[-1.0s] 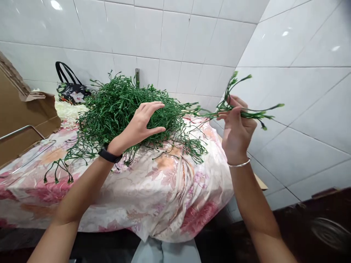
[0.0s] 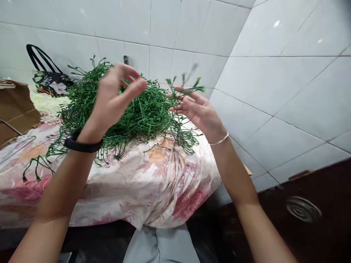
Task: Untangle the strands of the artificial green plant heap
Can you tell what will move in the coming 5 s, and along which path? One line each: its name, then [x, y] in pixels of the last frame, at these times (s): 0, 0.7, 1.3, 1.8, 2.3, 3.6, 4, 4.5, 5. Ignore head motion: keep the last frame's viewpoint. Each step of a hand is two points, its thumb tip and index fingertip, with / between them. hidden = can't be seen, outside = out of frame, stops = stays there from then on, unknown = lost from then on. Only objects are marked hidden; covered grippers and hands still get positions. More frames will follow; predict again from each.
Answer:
branched green plastic sprig: [184, 89] [149, 116] [155, 117] [153, 103] [157, 119] [162, 131] [162, 133] [161, 135] [158, 129]
left hand: [142, 86]/[139, 83] [143, 101]/[145, 107] [149, 105]/[153, 104] [152, 106]/[155, 104] [148, 108]/[152, 107] [165, 125]/[163, 126] [166, 128]/[164, 126] [162, 128]/[156, 131] [157, 120]/[160, 118]
right hand: [185, 100]/[176, 87] [180, 125]/[180, 124] [189, 134]/[188, 124] [174, 139]/[174, 135] [188, 109]/[182, 101] [170, 125]/[167, 124] [169, 127]/[169, 126] [169, 128]/[169, 133] [196, 118]/[195, 120]

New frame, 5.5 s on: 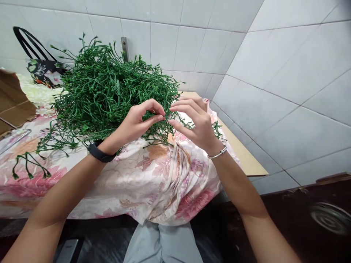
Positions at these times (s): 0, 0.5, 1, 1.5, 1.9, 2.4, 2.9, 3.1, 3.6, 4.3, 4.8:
branched green plastic sprig: [163, 124] [168, 126] [168, 129] [169, 129] [168, 127] [164, 129] [165, 131] [165, 131] [164, 134] stops
left hand: [164, 116]/[164, 116] [170, 121]/[169, 119] [174, 130]/[165, 120] [169, 131]/[166, 124] [172, 124]/[172, 117] [166, 116]/[163, 121] [168, 120]/[167, 123] [167, 121]/[168, 122] [168, 123]/[163, 126] [170, 120]/[165, 126] [170, 119]/[165, 123]
right hand: [173, 120]/[171, 113] [176, 117]/[171, 118] [170, 117]/[171, 117] [176, 115]/[177, 114] [176, 115]/[175, 120] [175, 121]/[171, 106] [170, 126]/[173, 126] [168, 127]/[171, 127] [169, 124]/[175, 132] [175, 118]/[178, 128] [172, 119]/[169, 118]

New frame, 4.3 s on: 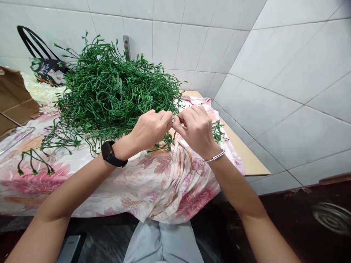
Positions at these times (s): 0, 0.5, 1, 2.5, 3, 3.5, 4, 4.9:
branched green plastic sprig: [167, 133] [167, 133] [158, 132] [164, 129] [164, 130] [164, 132] stops
left hand: [172, 118]/[166, 125] [172, 118]/[167, 121] [161, 109]/[160, 114] [170, 123]/[170, 116] [168, 122]/[167, 121] [167, 122]/[171, 116] [168, 124]/[167, 123] [170, 124]/[166, 128]
right hand: [177, 116]/[180, 126] [174, 118]/[171, 117] [198, 104]/[195, 110] [173, 125]/[171, 119] [171, 123]/[168, 123] [171, 125]/[166, 123] [172, 125]/[169, 123] [171, 125]/[176, 130]

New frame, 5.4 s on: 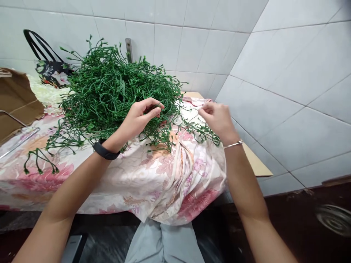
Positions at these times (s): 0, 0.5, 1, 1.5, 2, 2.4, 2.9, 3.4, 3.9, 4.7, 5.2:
branched green plastic sprig: [162, 126] [161, 128] [164, 129] [164, 131] [164, 131] [166, 131] [166, 133] [166, 134] [167, 136] [158, 127] [160, 128]
left hand: [162, 110]/[164, 110] [163, 109]/[163, 109] [170, 120]/[169, 118] [165, 124]/[167, 122] [166, 123]/[167, 125] [168, 121]/[169, 123] [167, 116]/[167, 119] [169, 118]/[169, 121] [172, 121]/[171, 125] [154, 102]/[157, 105] [164, 110]/[162, 109]
right hand: [200, 110]/[200, 115] [196, 105]/[194, 109] [173, 122]/[174, 124] [173, 122]/[180, 122] [169, 123]/[171, 123] [168, 124]/[171, 125] [170, 118]/[174, 126] [170, 120]/[170, 122] [173, 121]/[178, 132] [200, 104]/[198, 114] [201, 105]/[202, 101]

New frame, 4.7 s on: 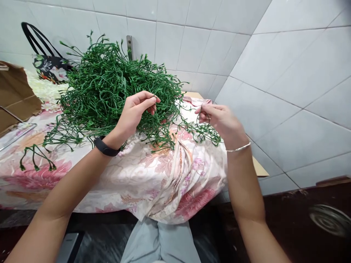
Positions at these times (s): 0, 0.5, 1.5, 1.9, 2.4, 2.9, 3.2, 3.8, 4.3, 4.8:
branched green plastic sprig: [159, 126] [161, 126] [163, 130] [165, 132] [166, 134] [167, 136] [168, 138] [164, 133] [166, 134] [166, 136]
left hand: [155, 100]/[158, 103] [165, 108]/[163, 108] [171, 123]/[167, 121] [170, 126]/[168, 128] [169, 127]/[169, 128] [172, 133]/[171, 135] [173, 139]/[170, 140] [169, 123]/[168, 125] [174, 126]/[169, 130] [172, 128]/[167, 133]
right hand: [201, 104]/[199, 114] [202, 105]/[203, 101] [171, 123]/[168, 124] [166, 128]/[168, 128] [170, 127]/[171, 134] [170, 133]/[174, 140] [171, 138]/[177, 145] [182, 124]/[185, 130] [176, 127]/[175, 129] [170, 132]/[172, 130]

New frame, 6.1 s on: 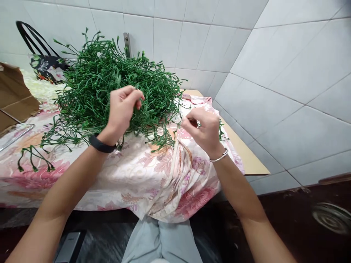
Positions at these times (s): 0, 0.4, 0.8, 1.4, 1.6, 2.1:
branched green plastic sprig: [149, 123] [154, 123] [158, 127] [160, 127] [159, 128] [157, 125]
left hand: [148, 98]/[149, 105] [148, 93]/[150, 102] [154, 100]/[155, 112] [157, 101]/[160, 108] [160, 104]/[164, 111] [159, 100]/[164, 105]
right hand: [181, 116]/[185, 126] [223, 96]/[214, 96] [212, 109]/[207, 112] [209, 103]/[207, 101] [196, 107]/[193, 109] [188, 112]/[185, 113]

